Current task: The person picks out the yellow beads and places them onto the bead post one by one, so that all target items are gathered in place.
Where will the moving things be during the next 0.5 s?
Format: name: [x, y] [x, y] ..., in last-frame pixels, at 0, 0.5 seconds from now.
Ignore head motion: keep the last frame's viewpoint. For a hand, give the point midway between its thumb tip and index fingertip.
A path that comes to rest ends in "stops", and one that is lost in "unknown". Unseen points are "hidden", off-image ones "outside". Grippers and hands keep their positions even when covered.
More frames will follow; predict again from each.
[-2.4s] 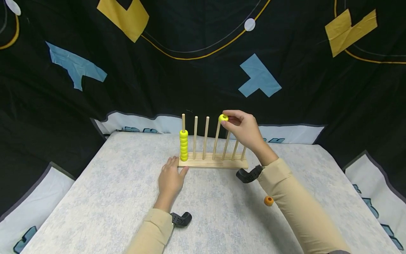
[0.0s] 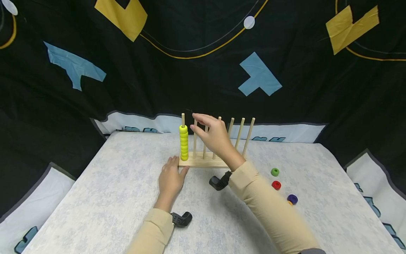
right hand: [187, 121] [194, 141]

